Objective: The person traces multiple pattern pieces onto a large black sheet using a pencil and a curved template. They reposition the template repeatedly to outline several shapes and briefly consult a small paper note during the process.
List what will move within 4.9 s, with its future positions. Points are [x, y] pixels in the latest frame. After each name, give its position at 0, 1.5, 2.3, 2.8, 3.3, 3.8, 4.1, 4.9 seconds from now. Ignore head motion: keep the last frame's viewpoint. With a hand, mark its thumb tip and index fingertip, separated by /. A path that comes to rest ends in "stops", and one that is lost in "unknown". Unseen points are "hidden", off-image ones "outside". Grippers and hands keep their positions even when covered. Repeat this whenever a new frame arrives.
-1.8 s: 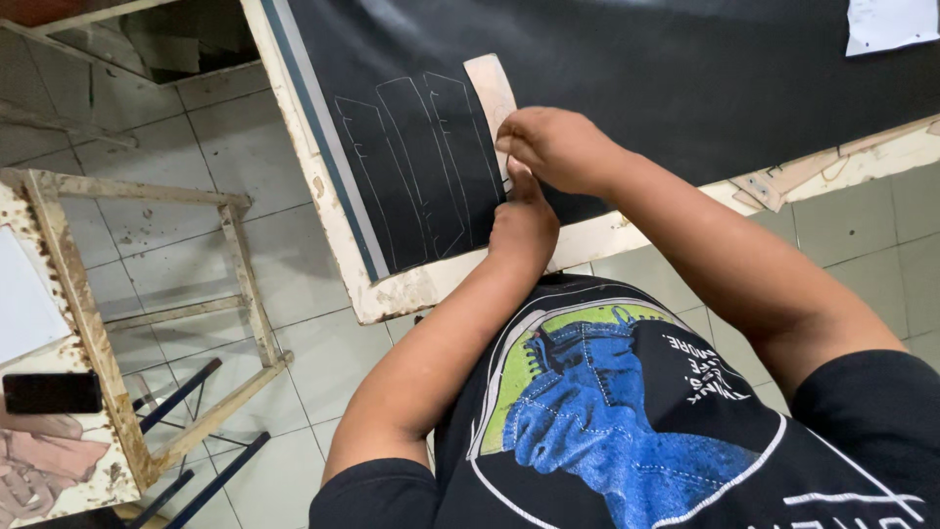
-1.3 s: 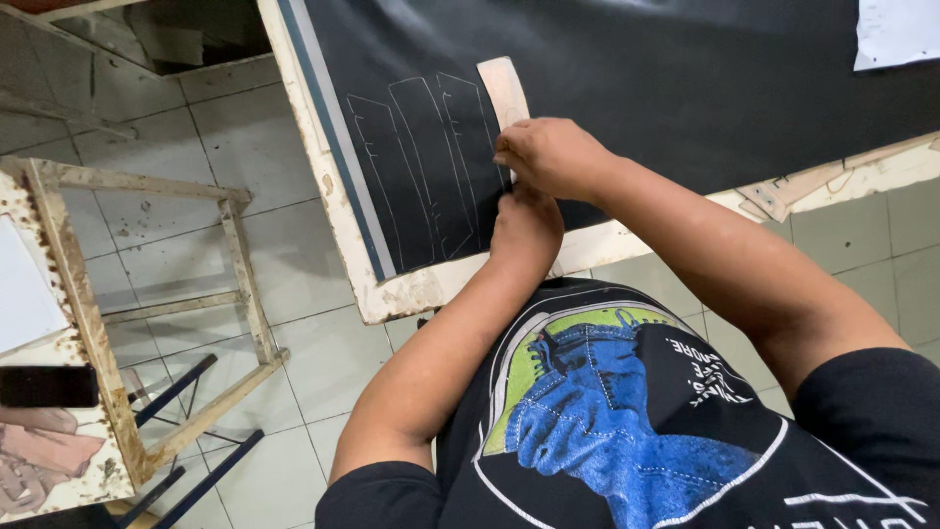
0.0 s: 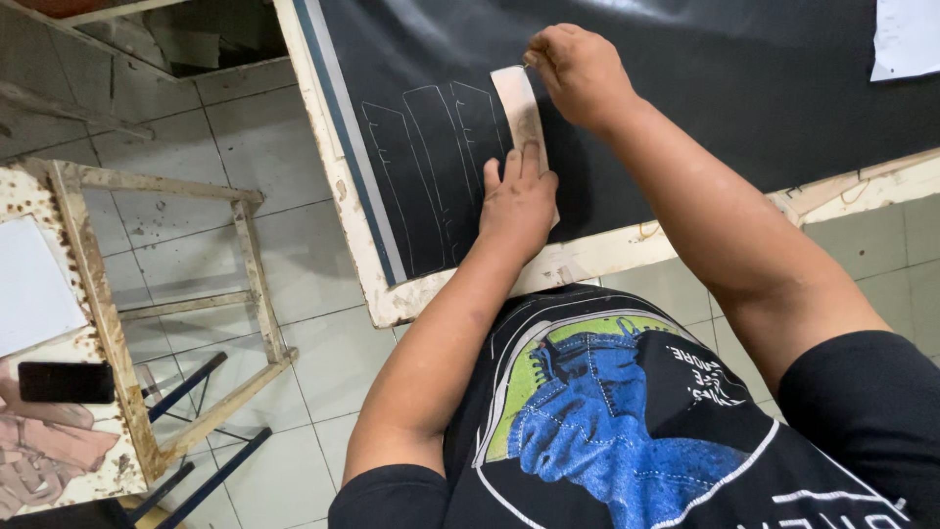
curved tan notched template: [529, 138] [529, 154] [527, 152] [528, 151] [528, 148] [529, 147] [526, 143] [493, 147]
thin yellow pencil: [526, 65] hidden hidden hidden hidden hidden hidden [765, 77]
left hand: [547, 203]/[547, 191] [531, 208]/[535, 168] [523, 173]/[533, 170] [522, 170]/[532, 168] [521, 168]/[531, 166] [516, 172]/[529, 173] [551, 206]/[549, 166] [481, 235]/[456, 197]
right hand: [523, 50]/[528, 46] [549, 254]/[544, 244] [544, 208]/[546, 199] [535, 216]/[538, 210] [533, 194]/[538, 188] [531, 181]/[534, 175] [573, 159]/[562, 161] [767, 87]/[766, 67]

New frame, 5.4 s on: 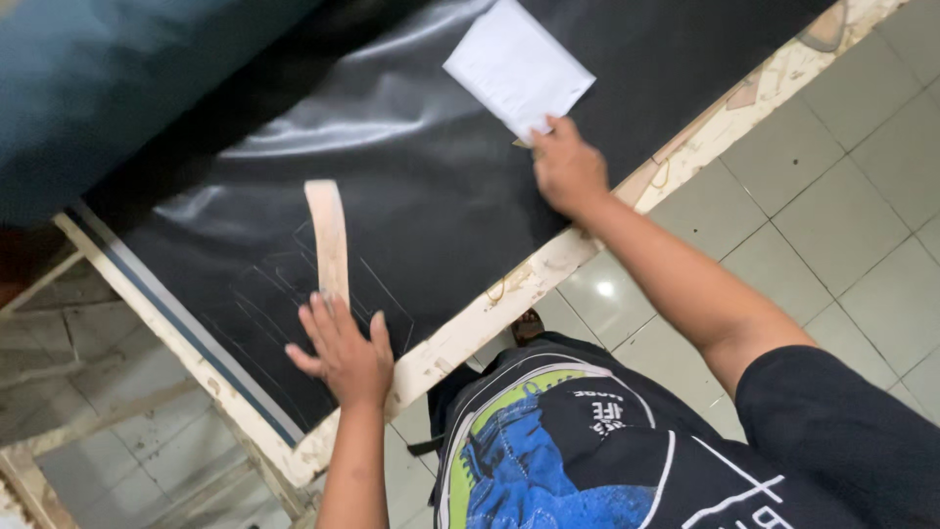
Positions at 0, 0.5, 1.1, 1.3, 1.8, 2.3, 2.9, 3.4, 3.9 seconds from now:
curved tan notched template: [332, 253] [345, 227] [345, 225] stops
thin yellow pencil: [523, 144] [514, 146] [512, 155] [515, 154] [406, 195] [286, 239] [278, 237] [382, 341] [374, 373]
white paper note with stepped edge: [519, 71] [451, 110] [450, 113] [452, 114] [451, 110] [457, 115] stops
left hand: [380, 318]/[334, 298] [429, 243]/[396, 210] [429, 249]/[396, 215] [430, 250]/[397, 216] [353, 312]/[305, 299] [306, 357]/[277, 347] [313, 354]/[280, 347] [309, 365]/[282, 340] [309, 375]/[285, 350]
right hand: [534, 148]/[527, 129] [529, 142]/[507, 127] [527, 152]/[507, 135] [529, 150]/[508, 134] [497, 143]/[487, 130] [272, 248]/[263, 243] [261, 242]/[257, 240] [367, 351]/[370, 346] [362, 385]/[362, 380]

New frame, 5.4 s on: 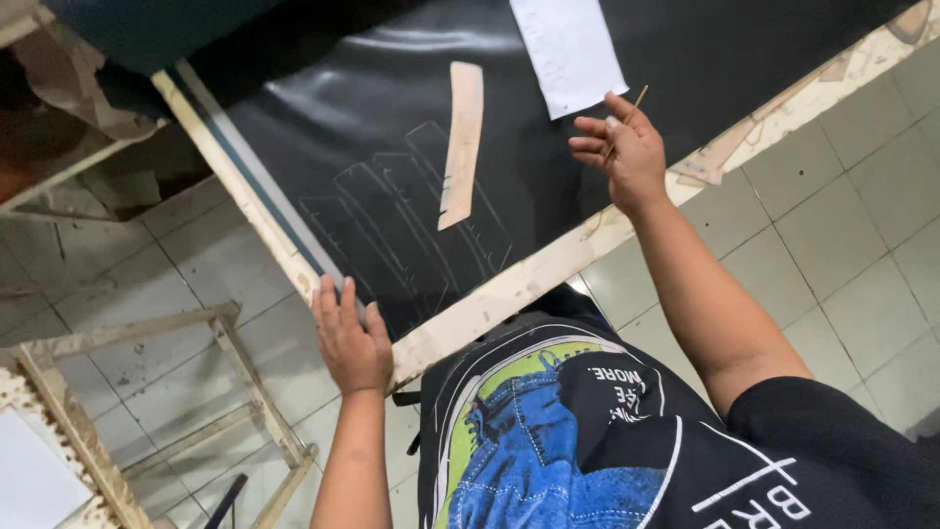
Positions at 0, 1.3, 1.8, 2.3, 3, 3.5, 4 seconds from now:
thin yellow pencil: [627, 118] outside [618, 173] [649, 57] outside hidden hidden
white calendar pages with handwritten notes: hidden outside [542, 52] [559, 92] [647, 119] [623, 111] [616, 101]
left hand: [373, 306]/[349, 280] [500, 248]/[470, 235] [556, 147]/[553, 141] [575, 168]/[571, 142] [625, 179]/[617, 139] [611, 170]/[593, 127] [609, 167]/[585, 122]
right hand: [612, 117]/[601, 101] outside [633, 177]/[606, 157] [637, 79]/[620, 79] outside [698, 6]/[673, 30] [652, 56]/[639, 58]

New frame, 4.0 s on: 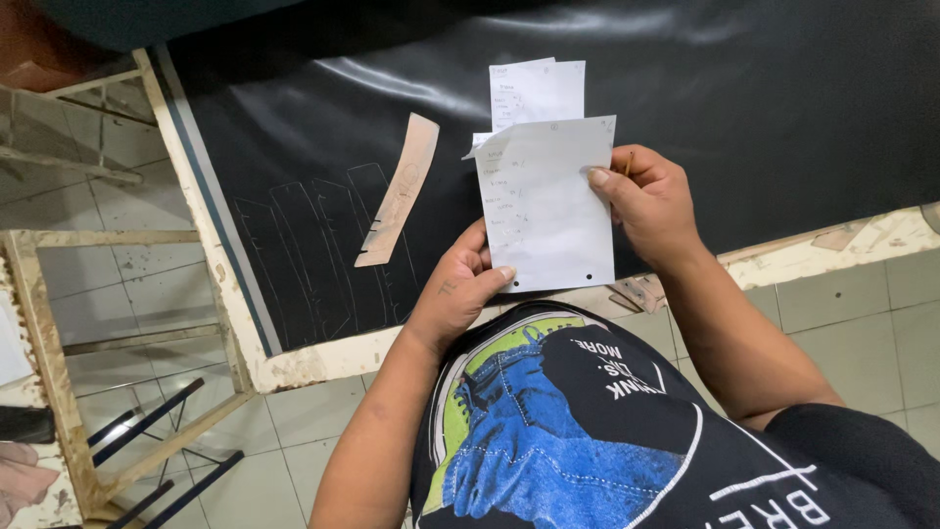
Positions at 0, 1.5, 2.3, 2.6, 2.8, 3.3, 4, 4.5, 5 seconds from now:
thin yellow pencil: hidden hidden hidden hidden [617, 157] [609, 165] [605, 167] stops
white calendar pages with handwritten notes: [546, 206] [489, 168] [542, 222] [548, 203] [545, 206] [535, 197] stops
left hand: [511, 272]/[514, 214] [478, 228]/[479, 198] [458, 222]/[450, 179] [494, 239]/[478, 199] [497, 240]/[491, 205] [489, 236]/[487, 206] [487, 239]/[491, 213] stops
right hand: [595, 175]/[588, 169] [571, 216]/[572, 220] [586, 177]/[577, 173] [588, 177]/[580, 163] [590, 169]/[577, 164] [583, 180]/[572, 173] [573, 181]/[570, 172] stops

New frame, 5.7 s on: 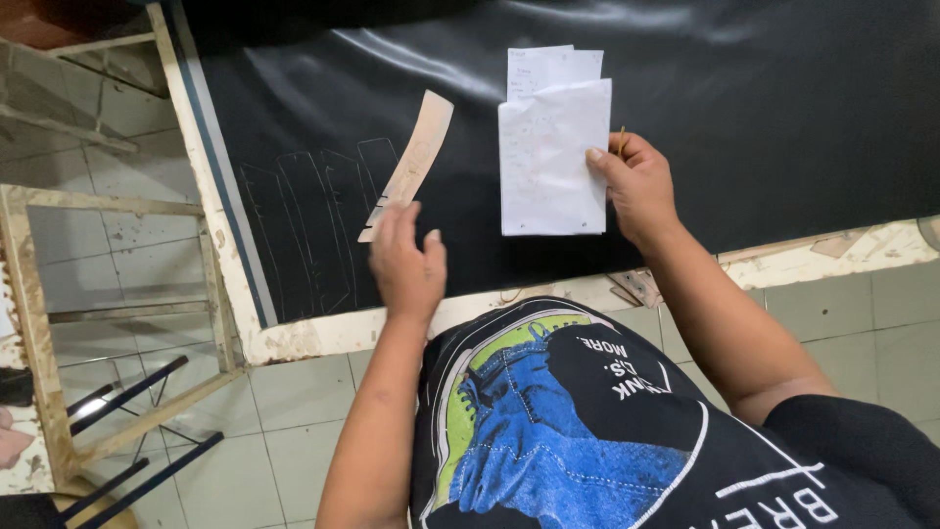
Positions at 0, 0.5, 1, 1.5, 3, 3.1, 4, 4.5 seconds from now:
curved tan notched template: [413, 166] [385, 166] [269, 184] [268, 182] [288, 185] [297, 184] [310, 186] [310, 186]
thin yellow pencil: [621, 143] [582, 189] [419, 145] [416, 135] [487, 217] [513, 204] [636, 119] [637, 243]
white calendar pages with handwritten notes: [555, 160] [548, 152] [559, 157] [559, 157] [558, 152] [568, 143] [737, 153] [716, 146]
large black sheet: [632, 112] [632, 112] [632, 112] [632, 112] [632, 112] [632, 112] [503, 175] [518, 166]
left hand: [434, 237]/[411, 203] [397, 233]/[367, 205] [322, 253]/[306, 249] [324, 253]/[310, 246] [318, 249]/[306, 233] [318, 248]/[305, 231] [480, 274]/[492, 254] [471, 225]/[480, 208]
right hand: [592, 151]/[591, 145] [574, 178]/[556, 187] [395, 141]/[398, 136] [392, 128]/[393, 124] [479, 221]/[476, 187] [496, 205]/[499, 170] [639, 115]/[641, 94] [626, 286]/[649, 265]

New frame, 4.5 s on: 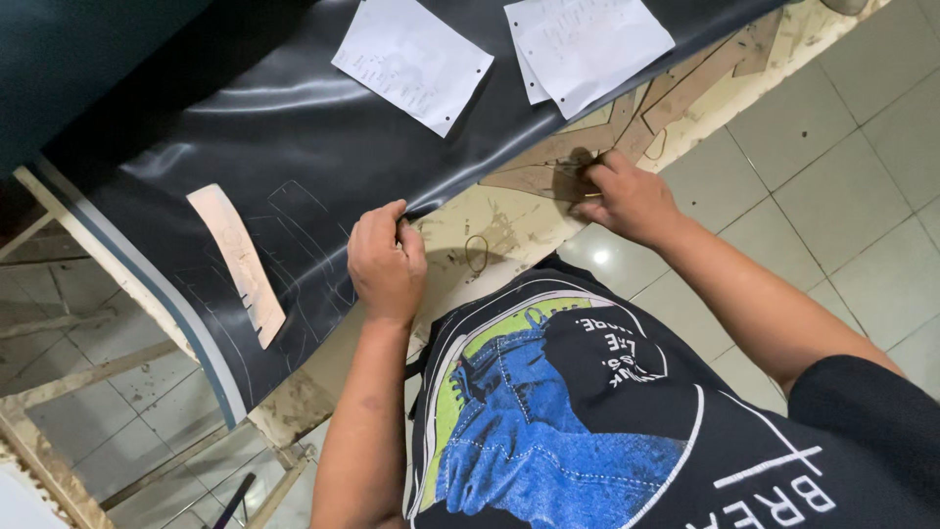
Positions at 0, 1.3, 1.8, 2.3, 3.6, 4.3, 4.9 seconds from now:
thin yellow pencil: [570, 165] [464, 201] [439, 244] hidden [571, 143] hidden hidden
large black sheet: [389, 147] [338, 203] [338, 203] [414, 179] [395, 164] [387, 189] [325, 235]
tapered tan template strip: [532, 179] [413, 195] [382, 228] [373, 220] [346, 197] [384, 217] [405, 186]
straight tan template strip: hidden hidden hidden hidden [524, 190] [516, 117] [508, 102]
small brown template piece: hidden hidden hidden hidden hidden [526, 101] [411, 234]
left hand: [402, 224]/[401, 204] [396, 275]/[379, 250] [418, 282]/[384, 239] [437, 269]/[434, 255] [388, 223]/[382, 210] [451, 273]/[444, 248] [399, 298]/[380, 273]
right hand: [580, 209]/[591, 179] [451, 219]/[444, 178] [439, 256]/[409, 223] [556, 190]/[559, 183] [559, 168]/[555, 130] [548, 114]/[547, 101] [429, 243]/[424, 219]

